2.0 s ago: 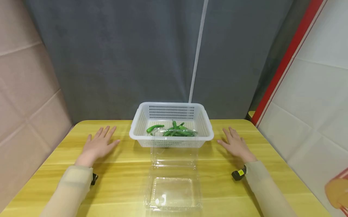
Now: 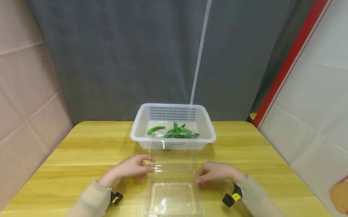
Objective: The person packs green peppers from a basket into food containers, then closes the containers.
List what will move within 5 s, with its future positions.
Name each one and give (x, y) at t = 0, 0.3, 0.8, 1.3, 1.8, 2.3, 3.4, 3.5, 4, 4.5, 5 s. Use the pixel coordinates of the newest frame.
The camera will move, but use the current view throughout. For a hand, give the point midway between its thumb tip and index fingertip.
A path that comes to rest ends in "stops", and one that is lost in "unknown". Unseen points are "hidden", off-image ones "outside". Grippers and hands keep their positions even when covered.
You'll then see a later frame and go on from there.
clear plastic clamshell container: (173, 174) (172, 174) (167, 172) (161, 167) (153, 163) stops
left hand: (154, 167) (153, 169) (151, 170) (146, 166) (139, 165) (136, 164) (131, 165) stops
right hand: (199, 186) (196, 183) (191, 179) (184, 173) (174, 167) (172, 167) (172, 167) (173, 168) (176, 166) (186, 149) (186, 120)

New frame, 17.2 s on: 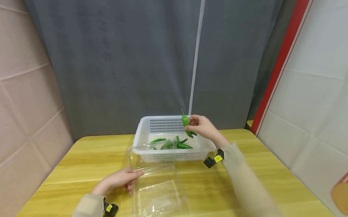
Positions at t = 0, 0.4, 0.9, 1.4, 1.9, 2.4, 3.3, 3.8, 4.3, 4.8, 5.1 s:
pair of green peppers: (188, 126) (191, 129) (189, 134) (181, 143) (163, 168) (159, 193) (158, 201) (158, 203) (160, 204) stops
right hand: (186, 127) (190, 132) (189, 137) (180, 149) (163, 174) (161, 196) (160, 203) (158, 207) (159, 208) (164, 180) (180, 147)

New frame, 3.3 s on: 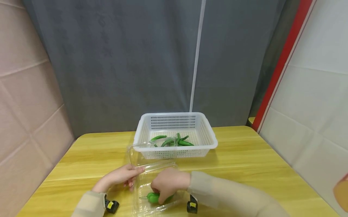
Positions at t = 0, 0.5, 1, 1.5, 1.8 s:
right hand: (161, 200) (159, 204) (160, 204) (165, 178) (180, 144)

